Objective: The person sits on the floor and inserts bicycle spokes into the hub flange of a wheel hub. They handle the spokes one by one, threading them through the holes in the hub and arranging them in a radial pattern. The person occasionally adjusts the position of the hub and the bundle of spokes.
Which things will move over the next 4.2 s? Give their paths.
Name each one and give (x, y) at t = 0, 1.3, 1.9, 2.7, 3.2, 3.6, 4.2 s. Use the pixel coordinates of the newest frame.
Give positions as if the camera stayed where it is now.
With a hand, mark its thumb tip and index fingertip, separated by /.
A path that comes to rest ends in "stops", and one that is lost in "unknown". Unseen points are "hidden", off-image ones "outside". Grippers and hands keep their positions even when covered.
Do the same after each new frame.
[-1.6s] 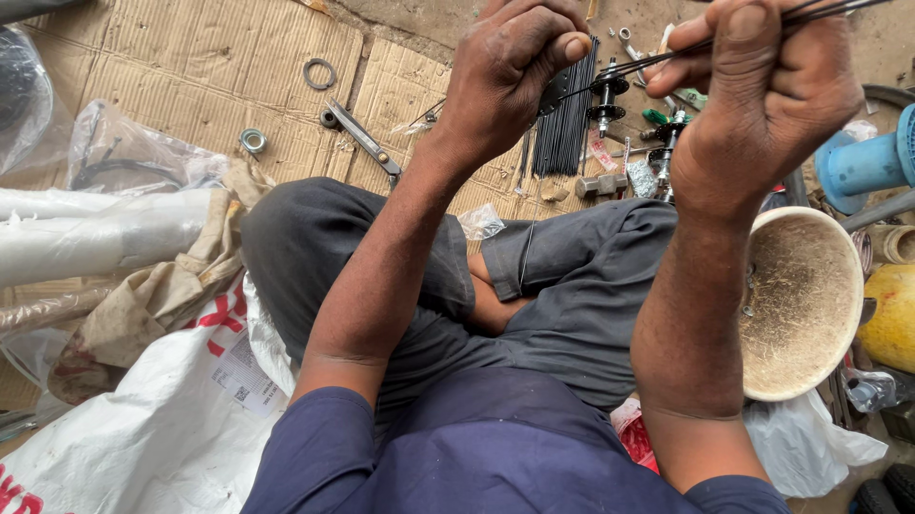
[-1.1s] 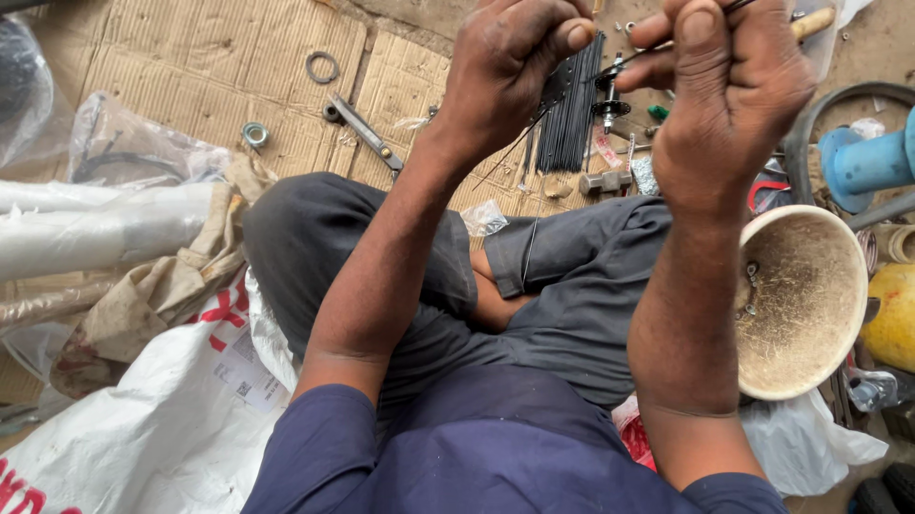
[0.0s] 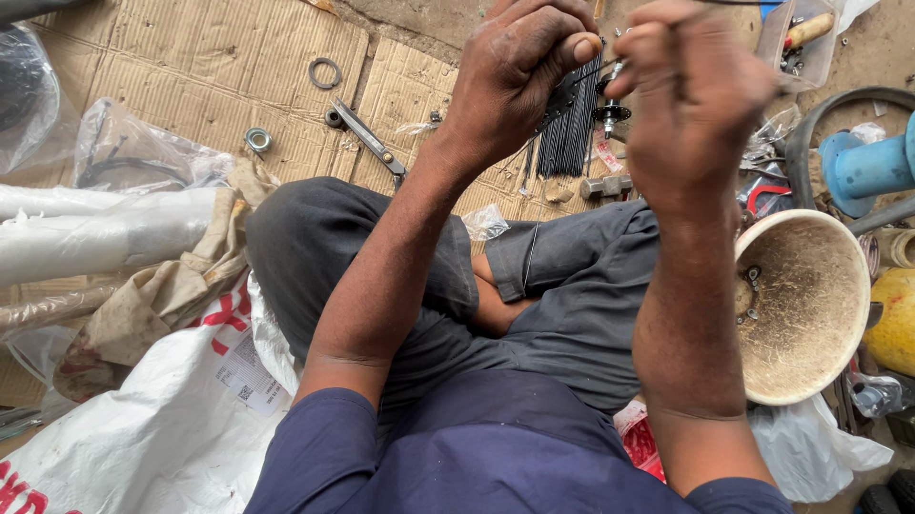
black wheel hub with threaded spokes: (555, 97) (562, 33) (569, 74) (571, 123) (576, 116) (566, 136) (546, 145)
small bunch of black spokes: (650, 43) hidden hidden (674, 42) hidden hidden hidden
left hand: (594, 47)/(587, 42) outside (598, 27)/(582, 27) (612, 80)/(598, 75) (621, 74)/(611, 67) (626, 94)/(616, 83) (619, 85)/(605, 90)
right hand: (652, 28)/(630, 22) (521, 132)/(538, 114) (544, 109)/(562, 91) (698, 30)/(706, 20) (486, 188)/(582, 76) (496, 176)/(550, 102) (484, 183)/(542, 109)

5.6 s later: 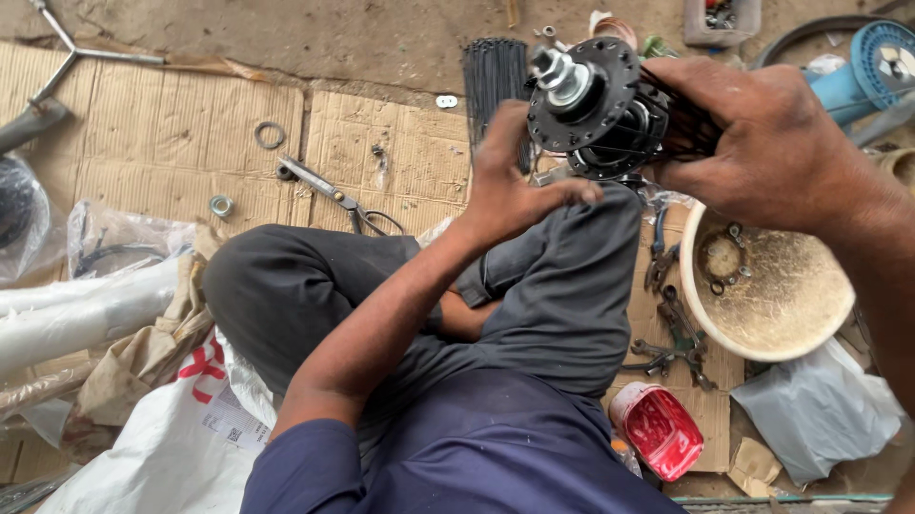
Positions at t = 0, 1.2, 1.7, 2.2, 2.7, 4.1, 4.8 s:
black wheel hub with threaded spokes: (603, 111) (773, 119) (766, 155) (776, 158) (674, 210) (399, 45) outside
left hand: (599, 204)/(558, 105) (659, 258)/(625, 158) (669, 188)/(646, 148) (637, 220)/(646, 182) (377, 80)/(375, 68) outside outside
right hand: (651, 175)/(643, 68) (816, 191)/(828, 107) (812, 220)/(826, 101) (831, 218)/(831, 117) (743, 294)/(731, 156) (546, 7)/(520, 9) (518, 182)/(513, 180)

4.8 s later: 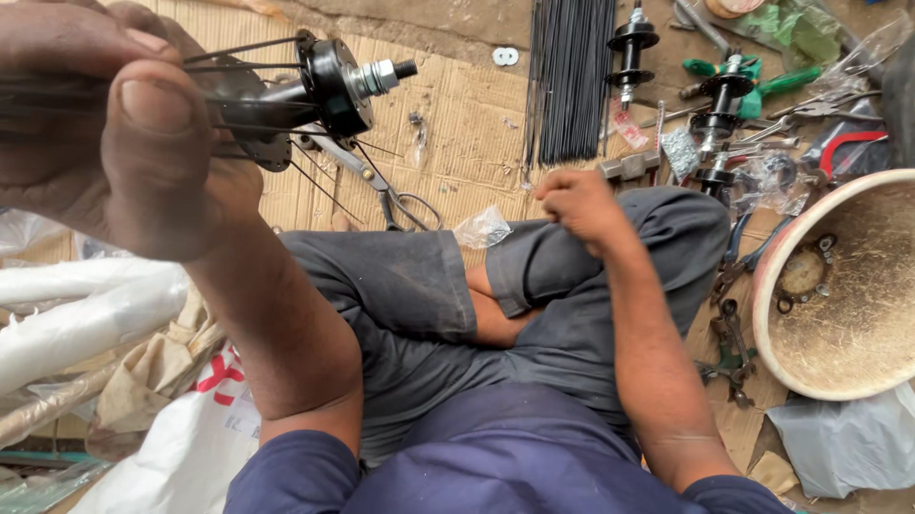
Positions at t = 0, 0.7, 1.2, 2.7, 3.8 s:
black wheel hub with threaded spokes: (293, 100) (293, 113) (342, 103) (357, 209) (381, 256)
small bunch of black spokes: hidden hidden hidden (615, 105) (576, 269)
left hand: (158, 82)/(132, 59) (32, 190)/(83, 177) (50, 98)/(101, 96) (121, 209)/(191, 180) (140, 143)/(232, 154)
right hand: (547, 201)/(541, 197) (601, 72)/(610, 32) (568, 67)/(593, 40) (611, 101)/(607, 98) (489, 220)/(485, 196)

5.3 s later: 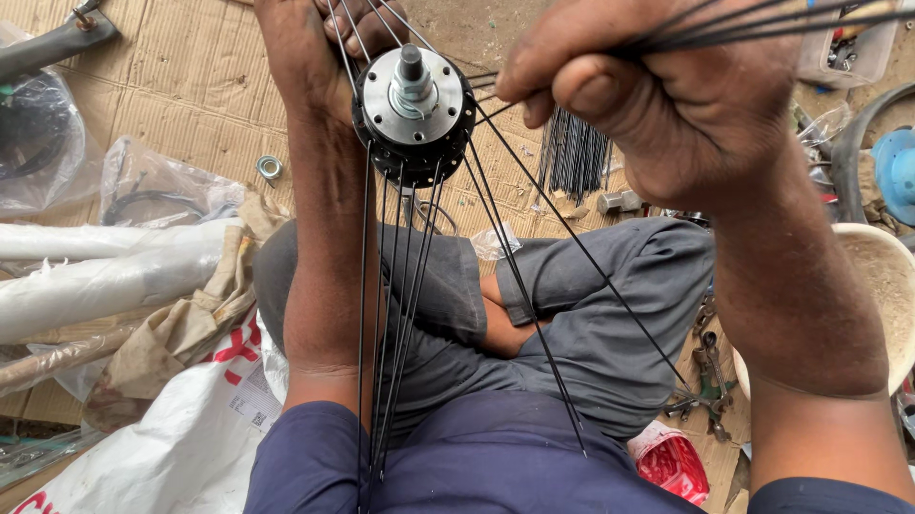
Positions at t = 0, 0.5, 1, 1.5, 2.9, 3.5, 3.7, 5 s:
black wheel hub with threaded spokes: (415, 114) (411, 111) (427, 90) (453, 75) (456, 70) (450, 67) (469, 42) (438, 75)
small bunch of black spokes: (672, 40) (522, 32) (723, 31) (703, 121) (642, 30) hidden hidden hidden
left hand: outside/(316, 9) outside/(311, 7) outside/(292, 1) outside/(288, 15) outside/(294, 13) outside outside (175, 47)/(208, 7)
right hand: (603, 84)/(537, 74) (481, 84)/(499, 70) (670, 48)/(647, 63) (738, 141)/(672, 129) (619, 49)/(602, 34) (718, 1)/(705, 12) (610, 111)/(618, 105) (642, 127)/(630, 131)

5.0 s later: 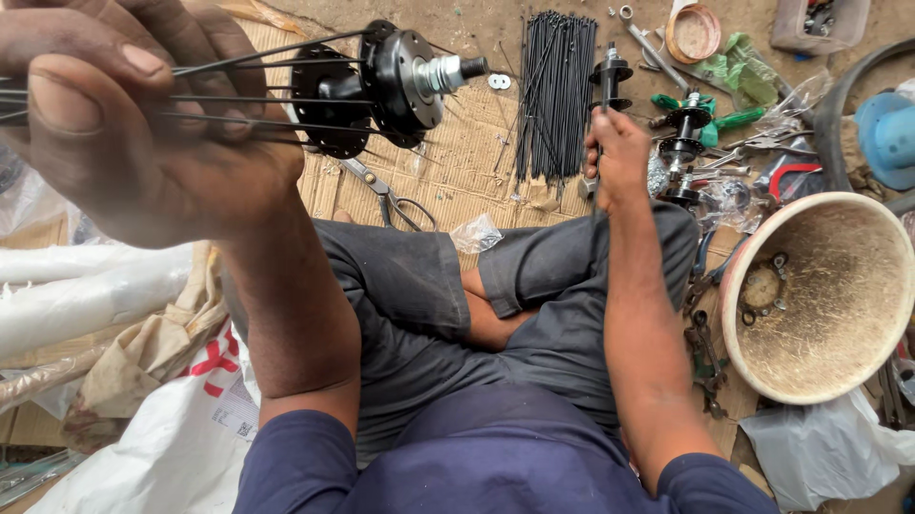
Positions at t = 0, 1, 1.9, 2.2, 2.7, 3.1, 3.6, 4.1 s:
black wheel hub with threaded spokes: (365, 91) (449, 110) (444, 109) (434, 109) (446, 118) (442, 119) (415, 144) (432, 160)
small bunch of black spokes: (602, 140) (666, 299) (649, 280) (654, 290) (600, 254) (546, 255) (682, 286) (662, 314)
left hand: (74, 90)/(104, 47) (156, 51)/(237, 47) (161, 51)/(233, 51) (137, 58)/(209, 63) (172, 58)/(224, 57) (160, 52)/(243, 49) (179, 60)/(242, 73) (221, 54)/(284, 72)
right hand: (605, 114)/(594, 119) (672, 316)/(645, 264) (555, 277)/(543, 258) (687, 315)/(655, 258) (553, 246)/(542, 217) (490, 301)/(492, 284) (873, 432)/(810, 357) (701, 389)/(692, 298)

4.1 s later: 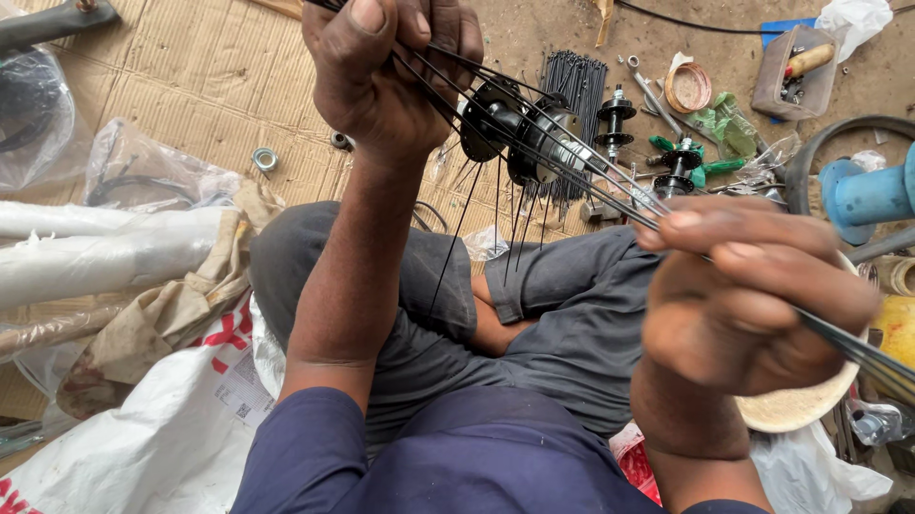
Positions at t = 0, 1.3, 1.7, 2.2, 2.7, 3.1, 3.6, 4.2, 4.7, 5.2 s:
black wheel hub with threaded spokes: (518, 131) (508, 122) (509, 117) (506, 110) (509, 117) (496, 112) (502, 121) (506, 121) (503, 117) (483, 113)
small bunch of black spokes: (729, 264) (682, 210) (685, 178) (687, 151) (673, 157) (716, 180) (710, 147) (729, 129) (651, 169) hidden
left hand: (365, 7)/(405, 34) (349, 9)/(392, 24) outside/(400, 34) outside/(373, 19) outside/(378, 17) outside outside/(380, 22) outside/(387, 23) outside/(375, 17) outside/(373, 3)
right hand: (766, 321)/(753, 255) (694, 232)/(680, 183) (704, 201)/(676, 154) (684, 168)/(650, 127) (720, 207)/(691, 133) (901, 272)/(829, 191) (883, 186)/(807, 138) (773, 141)/(768, 78) (778, 231)/(834, 85) (648, 90)/(645, 90)

